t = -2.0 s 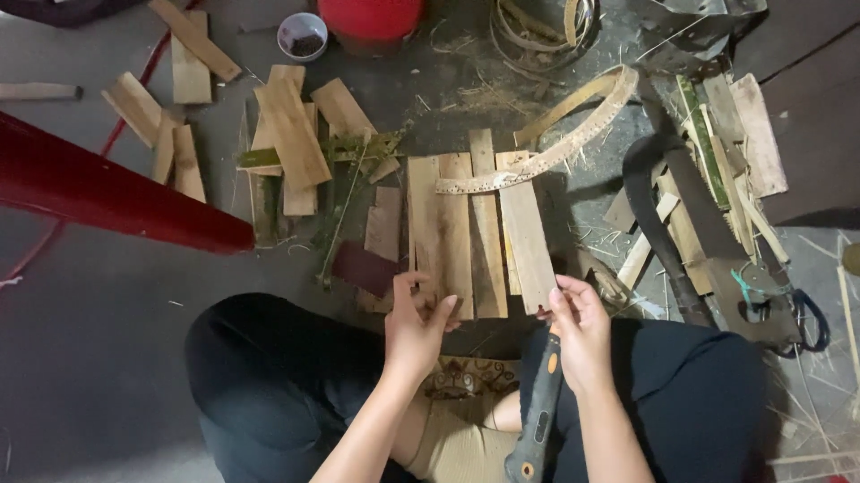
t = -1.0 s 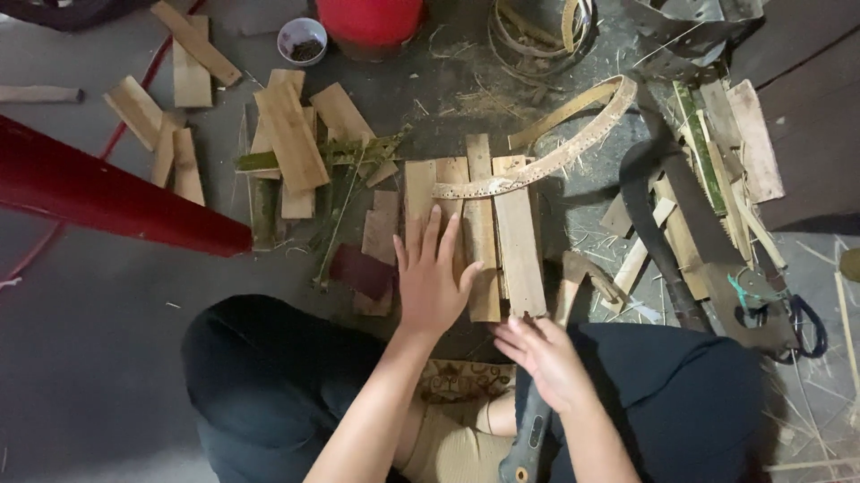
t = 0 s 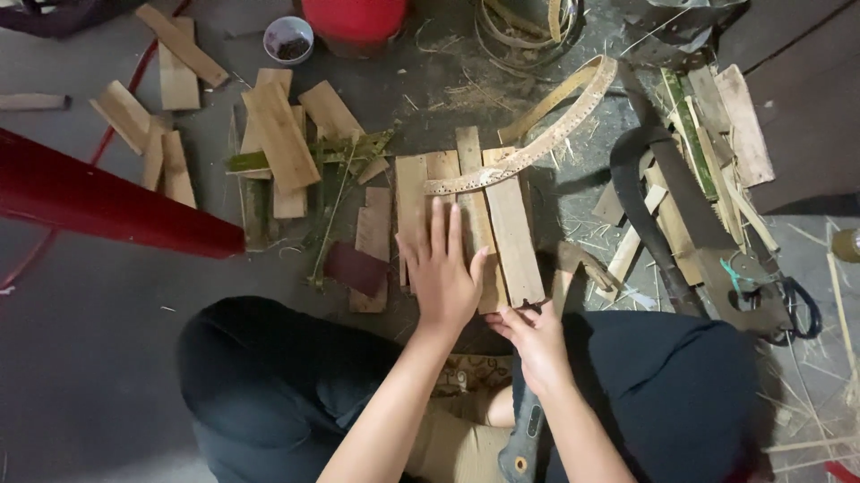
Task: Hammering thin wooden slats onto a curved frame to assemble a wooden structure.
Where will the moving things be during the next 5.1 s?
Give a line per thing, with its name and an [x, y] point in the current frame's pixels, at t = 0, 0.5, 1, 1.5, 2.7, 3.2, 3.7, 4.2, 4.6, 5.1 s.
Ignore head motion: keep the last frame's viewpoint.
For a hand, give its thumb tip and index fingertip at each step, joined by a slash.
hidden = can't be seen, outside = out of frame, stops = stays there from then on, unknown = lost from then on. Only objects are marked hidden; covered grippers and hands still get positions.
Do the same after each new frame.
claw hammer with gray and orange grip: [546, 356] [545, 354] [570, 359] [596, 302] [566, 279] [571, 272] [556, 270] [563, 271] [555, 271] [522, 278]
left hand: [487, 249]/[456, 205] [494, 253]/[464, 209] [517, 269]/[508, 220] stops
right hand: [498, 303]/[527, 283] [535, 320]/[571, 293] [560, 303]/[564, 307] [582, 250]/[603, 216] [546, 233]/[557, 183] [537, 231]/[548, 180] [521, 241]/[521, 185] [528, 237]/[536, 186] [519, 243]/[524, 187] [492, 251]/[489, 200]

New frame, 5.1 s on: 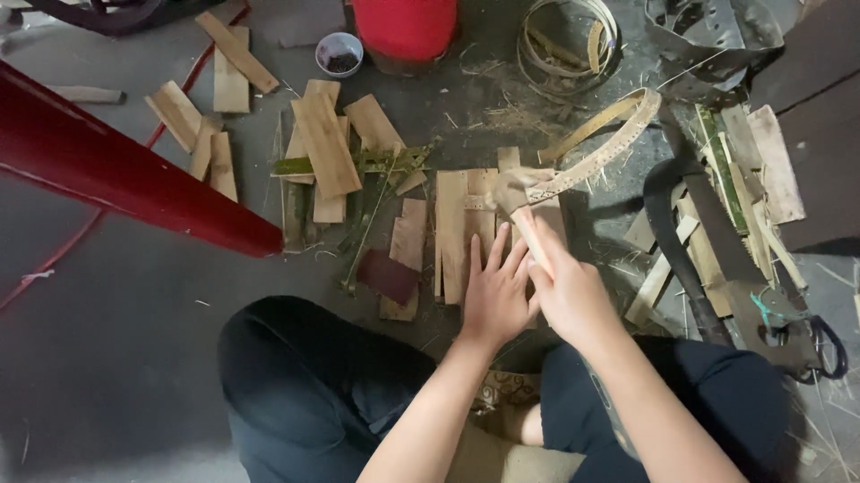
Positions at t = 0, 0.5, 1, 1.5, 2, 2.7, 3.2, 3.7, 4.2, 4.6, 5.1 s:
claw hammer with gray and orange grip: [564, 298] [558, 296] [609, 363] [600, 380] [565, 373] stops
left hand: [547, 286]/[543, 239] [542, 284]/[543, 239] [556, 284]/[546, 238] [542, 283]/[525, 233] [475, 319]/[453, 305] [488, 287]/[482, 289] [518, 284]/[494, 265] [502, 300]/[468, 282] [501, 293]/[479, 260] [515, 285]/[476, 238] [539, 282]/[515, 232]
right hand: [533, 270]/[532, 220] [525, 266]/[523, 217] [596, 304]/[608, 273] [590, 330]/[605, 310] [583, 314]/[587, 308] [559, 308]/[557, 308] [554, 293]/[543, 281] [538, 303]/[532, 295] [541, 314]/[548, 308] [537, 329]/[555, 306] [570, 329]/[609, 310]

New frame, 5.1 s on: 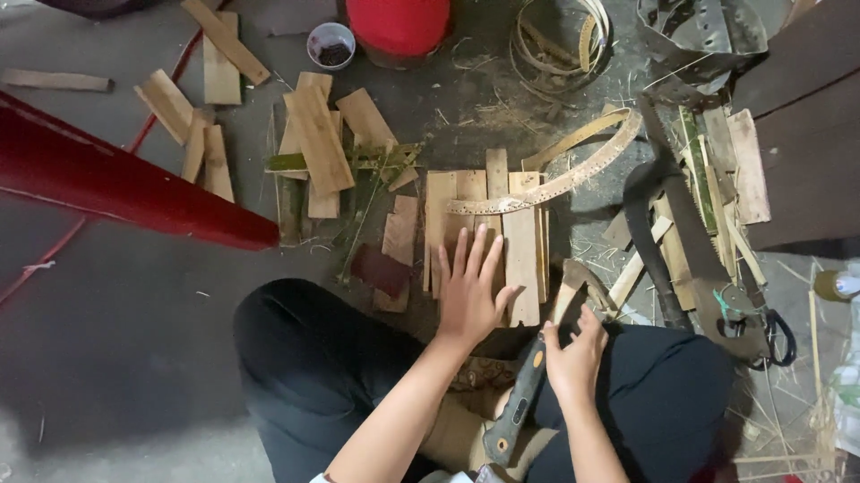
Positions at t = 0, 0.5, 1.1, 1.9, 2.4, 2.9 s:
claw hammer with gray and orange grip: [537, 358] [540, 357] [591, 336] [568, 307] [561, 306] [573, 300]
left hand: [522, 284]/[502, 237] [520, 285]/[509, 240] [519, 284]/[513, 243] [526, 297]/[510, 245] [527, 297]/[512, 246] [530, 300]/[522, 254]
right hand: [550, 324]/[585, 306] [548, 314]/[547, 310] [591, 301]/[602, 287] [552, 261]/[560, 234] [545, 267]/[556, 235] [556, 257]/[572, 217]

